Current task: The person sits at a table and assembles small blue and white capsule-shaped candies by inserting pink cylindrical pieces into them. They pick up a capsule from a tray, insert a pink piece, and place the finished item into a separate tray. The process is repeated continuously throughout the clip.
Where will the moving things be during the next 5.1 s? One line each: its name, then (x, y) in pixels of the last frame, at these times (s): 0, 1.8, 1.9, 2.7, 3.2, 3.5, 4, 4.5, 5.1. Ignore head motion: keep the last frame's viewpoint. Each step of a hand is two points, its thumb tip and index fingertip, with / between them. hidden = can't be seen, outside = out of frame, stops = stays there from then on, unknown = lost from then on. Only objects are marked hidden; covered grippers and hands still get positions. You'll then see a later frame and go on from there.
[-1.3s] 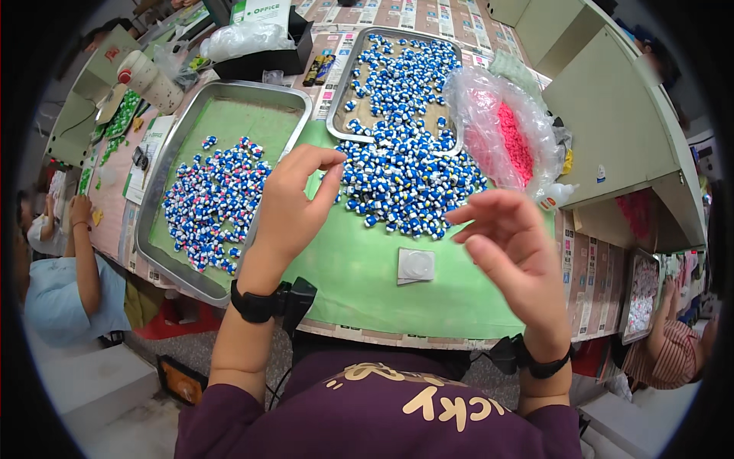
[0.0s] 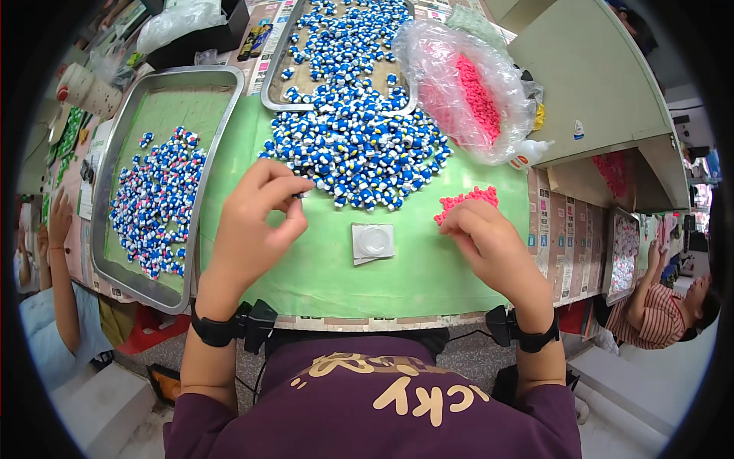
blue and white capsule: (299, 194) (335, 201) (333, 200) (323, 197) (351, 195) (351, 192) (214, 196) hidden hidden
left hand: (297, 205)/(308, 187) (329, 205)/(346, 189) (322, 205)/(338, 188) (320, 211)/(321, 182) (349, 220)/(339, 187) (347, 218)/(343, 192) (215, 207)/(208, 202) (186, 203)/(181, 189) (314, 213)/(309, 199)
right hand: (458, 234)/(454, 228) (409, 236)/(410, 237) (410, 237)/(410, 238) (402, 234)/(399, 235) (369, 206)/(402, 216) (362, 206)/(390, 217) (439, 175)/(472, 169) (449, 217)/(452, 214) (443, 215)/(445, 210)

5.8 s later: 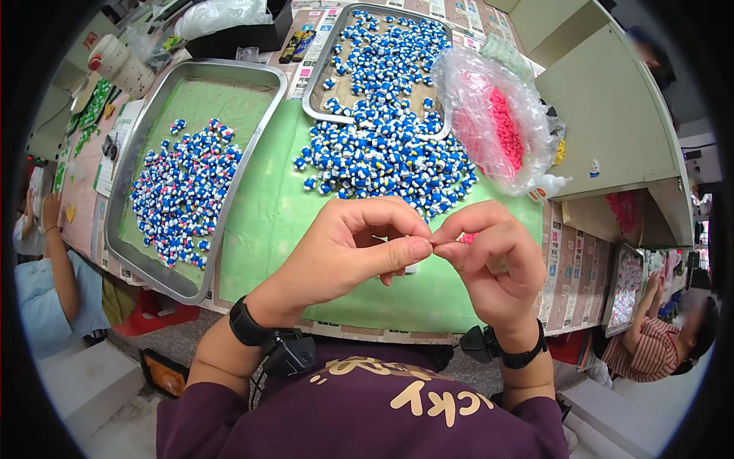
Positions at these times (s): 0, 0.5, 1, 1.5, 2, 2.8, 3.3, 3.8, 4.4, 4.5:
blue and white capsule: hidden hidden (349, 209) (397, 203) (407, 204) hidden hidden hidden hidden hidden
left hand: (421, 248)/(428, 245) (415, 251)/(421, 246) (346, 220)/(353, 196) (384, 214)/(390, 187) (402, 227)/(401, 201) (203, 195)/(197, 181) (375, 218)/(381, 208) (404, 227)/(414, 220) (404, 235)/(410, 230) (396, 234)/(405, 221)
right hand: (439, 248)/(464, 255) (435, 247)/(461, 258) (427, 254)/(427, 254) (427, 217)/(466, 232) (416, 214)/(449, 226) (470, 254)/(475, 249) (465, 259)/(470, 251) (445, 239)/(475, 247) (426, 235)/(452, 242) (426, 239)/(447, 242)

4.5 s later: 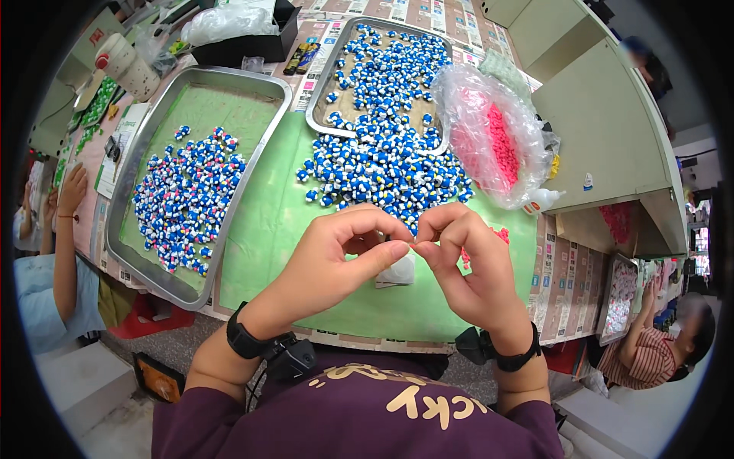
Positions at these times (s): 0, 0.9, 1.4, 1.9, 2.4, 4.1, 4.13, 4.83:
blue and white capsule: hidden (411, 212) (410, 216) (173, 200) hidden hidden hidden hidden
small pink piece: hidden hidden hidden hidden (451, 247) (422, 250) (422, 251) (423, 232)
left hand: (395, 246)/(404, 234) (397, 224)/(398, 198) (403, 236)/(405, 214) (176, 206)/(170, 197) (340, 235)/(343, 219) (408, 251)/(409, 245) (408, 253)/(410, 245) (362, 230)/(369, 203)
right hand: (423, 250)/(444, 253) (429, 227)/(473, 229) (415, 227)/(453, 231) (476, 248)/(487, 247) (462, 257)/(465, 256) (428, 254)/(458, 260) (429, 255)/(460, 260) (429, 263)/(430, 264)

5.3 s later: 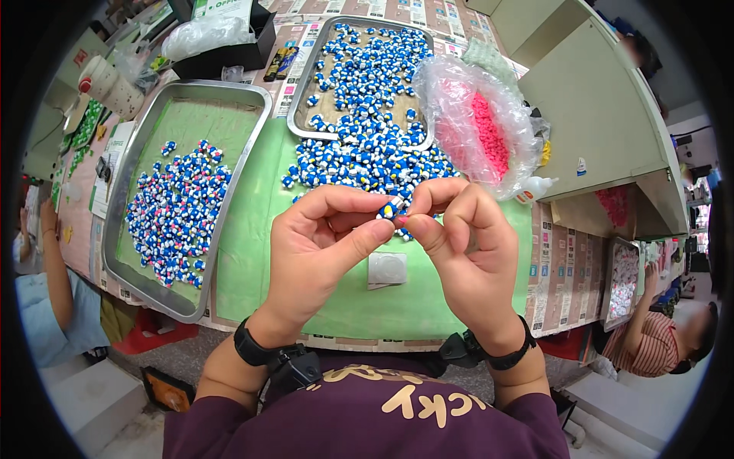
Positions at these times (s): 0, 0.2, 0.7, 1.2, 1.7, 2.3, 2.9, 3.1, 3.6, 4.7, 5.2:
blue and white capsule: (391, 208) (393, 211) (395, 230) hidden hidden hidden hidden hidden hidden hidden hidden
left hand: (383, 230)/(379, 197) (386, 231)/(382, 201) (386, 257)/(383, 239) (164, 230)/(156, 228) (207, 161)/(188, 140) (145, 78)/(179, 78) (310, 134)/(322, 136) (327, 172)/(332, 171) (348, 236)/(341, 223) (400, 247)/(405, 240) (395, 251)/(400, 245)
right hand: (409, 221)/(449, 242) (406, 219)/(444, 242) (396, 242)/(441, 227) (434, 242)/(472, 236) (305, 357)/(302, 291) (251, 378)/(250, 324) (268, 371)/(267, 312) (323, 350)/(317, 285) (472, 237)/(472, 229) (424, 249)/(427, 244) (414, 247)/(436, 244)

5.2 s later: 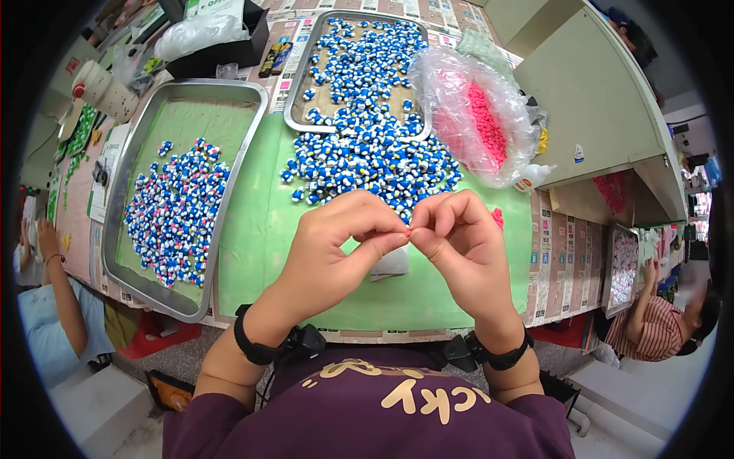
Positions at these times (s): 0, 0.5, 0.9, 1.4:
blue and white capsule: hidden (337, 195) (338, 197) (392, 202)
small pink piece: (408, 233) (406, 225) (405, 218) (402, 209)
left hand: (396, 240)/(400, 234) (338, 204)/(346, 181) (338, 207)/(343, 181) (375, 216)/(379, 186)
right hand: (415, 236)/(436, 232) (426, 254)/(424, 253) (421, 251)/(412, 251) (412, 210)/(443, 213)

